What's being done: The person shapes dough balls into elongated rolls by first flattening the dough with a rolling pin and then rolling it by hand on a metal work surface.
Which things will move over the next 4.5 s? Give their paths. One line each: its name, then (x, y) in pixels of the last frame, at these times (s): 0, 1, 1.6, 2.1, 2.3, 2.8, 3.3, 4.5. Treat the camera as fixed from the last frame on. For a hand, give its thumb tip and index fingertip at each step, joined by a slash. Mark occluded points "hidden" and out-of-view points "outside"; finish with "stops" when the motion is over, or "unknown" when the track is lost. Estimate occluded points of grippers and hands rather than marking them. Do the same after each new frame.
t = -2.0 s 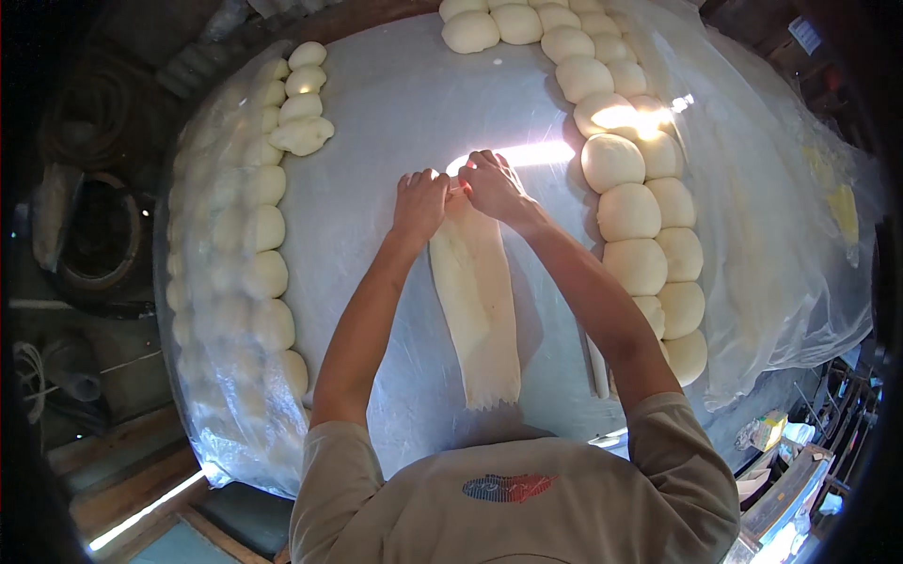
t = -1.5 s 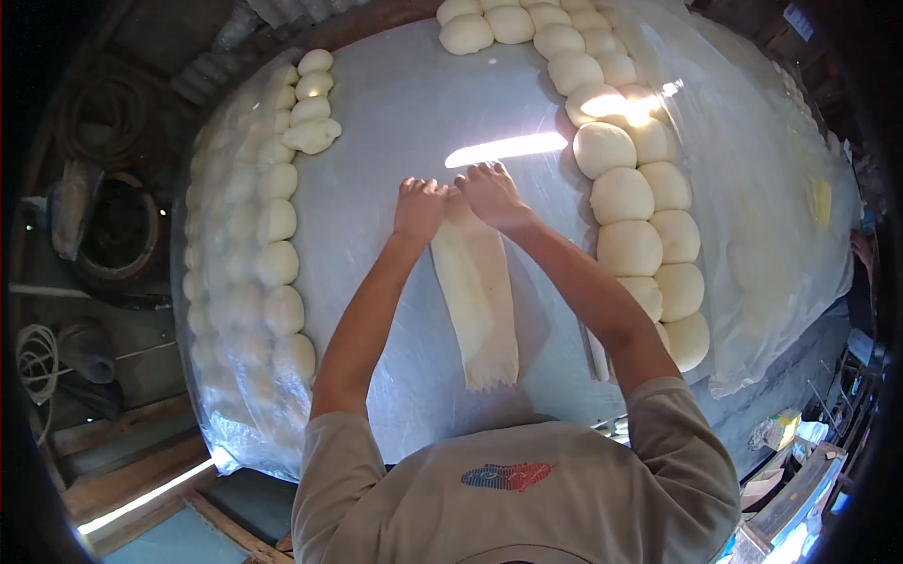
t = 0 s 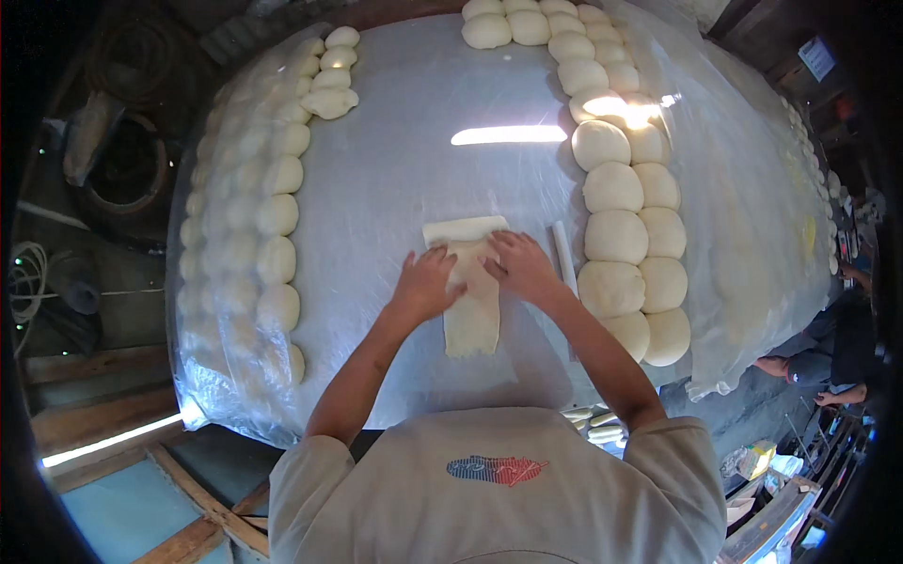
pale dough piece: (470, 279) (468, 298) (472, 326) (471, 350) (470, 357) (456, 264) (453, 219) (465, 243)
right hand: (484, 270)/(492, 234) (488, 327)/(501, 290) (500, 365)/(506, 321) (493, 369)/(488, 332) (501, 373)/(488, 346) (435, 268)/(445, 230) (450, 168)/(463, 143) (472, 201)/(482, 175)

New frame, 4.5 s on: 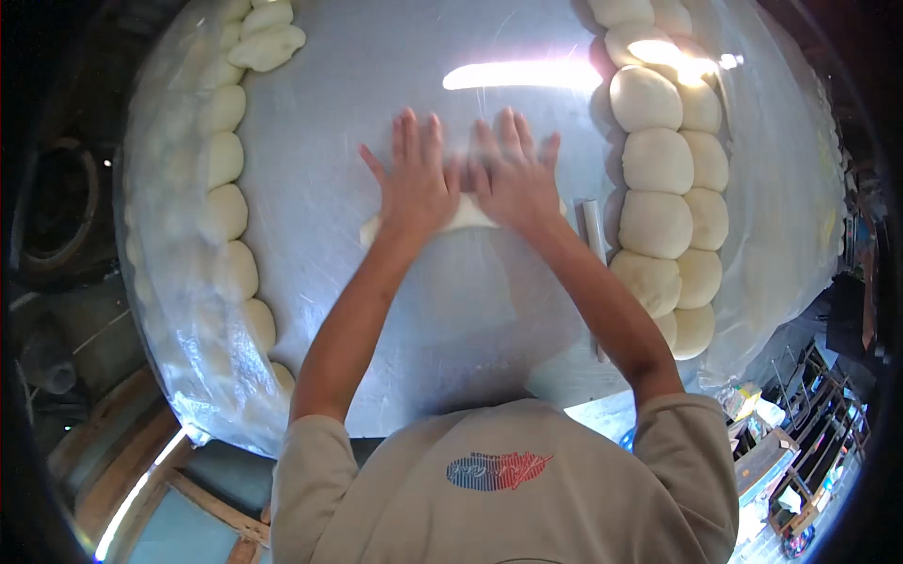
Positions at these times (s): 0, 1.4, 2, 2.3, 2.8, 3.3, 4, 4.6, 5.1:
pale dough piece: (466, 214) (610, 396) (685, 422) (666, 399) hidden hidden hidden hidden hidden
pale dough piece: outside outside outside outside outside outside outside (441, 204) (433, 204)
white rolling pin: (594, 240) (594, 240) (594, 240) (594, 240) (594, 240) (594, 240) (594, 240) (590, 252) (435, 216)
left hand: (455, 158)/(427, 119) (393, 347)/(386, 310) (494, 346)/(491, 316) (500, 344)/(492, 313) (357, 274)/(320, 255) (392, 285)/(349, 264) (386, 283)/(343, 260) (384, 273)/(352, 247) (390, 221)/(370, 193)
right hand: (475, 164)/(487, 127) (612, 446)/(648, 436) (688, 441)/(697, 435) (612, 418)/(616, 412) (733, 375)/(750, 371) outside outside (591, 284)/(615, 276) (466, 211)/(482, 158)

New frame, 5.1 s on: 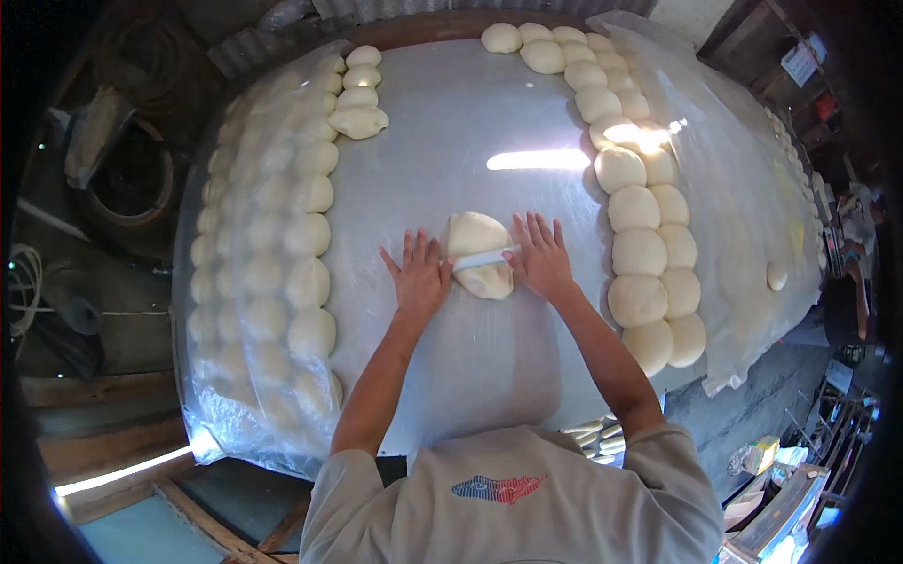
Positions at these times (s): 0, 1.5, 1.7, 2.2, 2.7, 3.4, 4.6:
pale dough piece: (480, 251) (482, 219) (475, 231) (484, 251) (487, 268) (484, 261) (479, 194)
white rolling pin: (481, 259) (488, 227) (482, 274) (492, 329) (489, 382) (606, 316) (606, 316)
left hand: (448, 260)/(432, 241) (459, 194)/(432, 171) (463, 233)/(424, 208) (469, 334)/(434, 304) (474, 419)/(452, 386) (455, 217)/(433, 199) (423, 96)/(423, 104)
right hand: (505, 254)/(517, 215) (495, 196)/(508, 162) (487, 251)/(509, 204) (508, 321)/(527, 282) (534, 389)/(535, 366) (537, 297)/(547, 269) (547, 91)/(536, 81)

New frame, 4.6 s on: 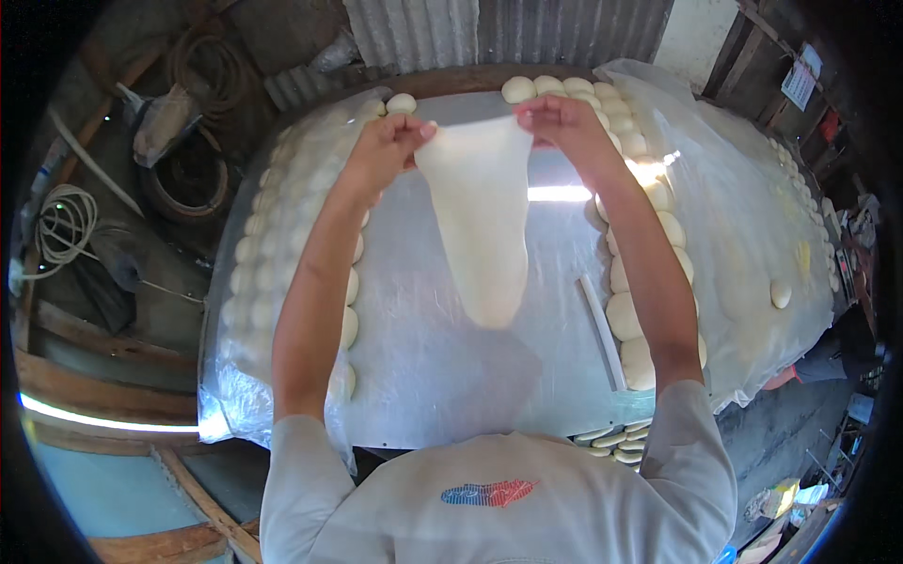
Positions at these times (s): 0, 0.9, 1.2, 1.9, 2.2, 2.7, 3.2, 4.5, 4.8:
pale dough piece: (480, 211) (487, 266) (488, 266) (486, 267) (486, 267) (486, 267) (488, 278) stops
left hand: (434, 129)/(435, 136) (470, 369)/(472, 346) (470, 376)/(469, 350) (456, 366)/(459, 355) (438, 358)/(443, 350) (450, 246)/(441, 237) (470, 201)/(474, 197) (461, 250)/(470, 234) (480, 245)/(468, 221)
right hand: (521, 123)/(515, 118) (509, 370)/(513, 348) (488, 373)/(493, 346) (474, 372)/(480, 346) (465, 390)/(471, 360) (503, 284)/(508, 269) (492, 200)/(488, 190) (506, 246)/(507, 238) (485, 251)/(495, 219)

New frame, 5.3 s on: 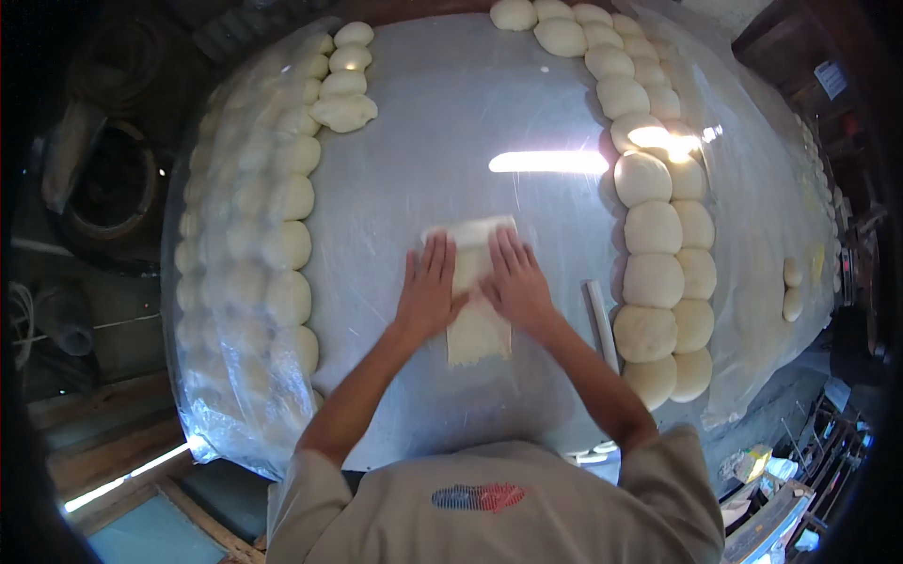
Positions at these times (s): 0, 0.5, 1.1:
pale dough piece: (474, 279) (482, 303) (478, 334)
left hand: (471, 276)/(444, 230) (472, 334)/(453, 289) (466, 391)/(451, 350)
right hand: (485, 279)/(496, 242) (504, 328)/(517, 292) (500, 382)/(513, 350)

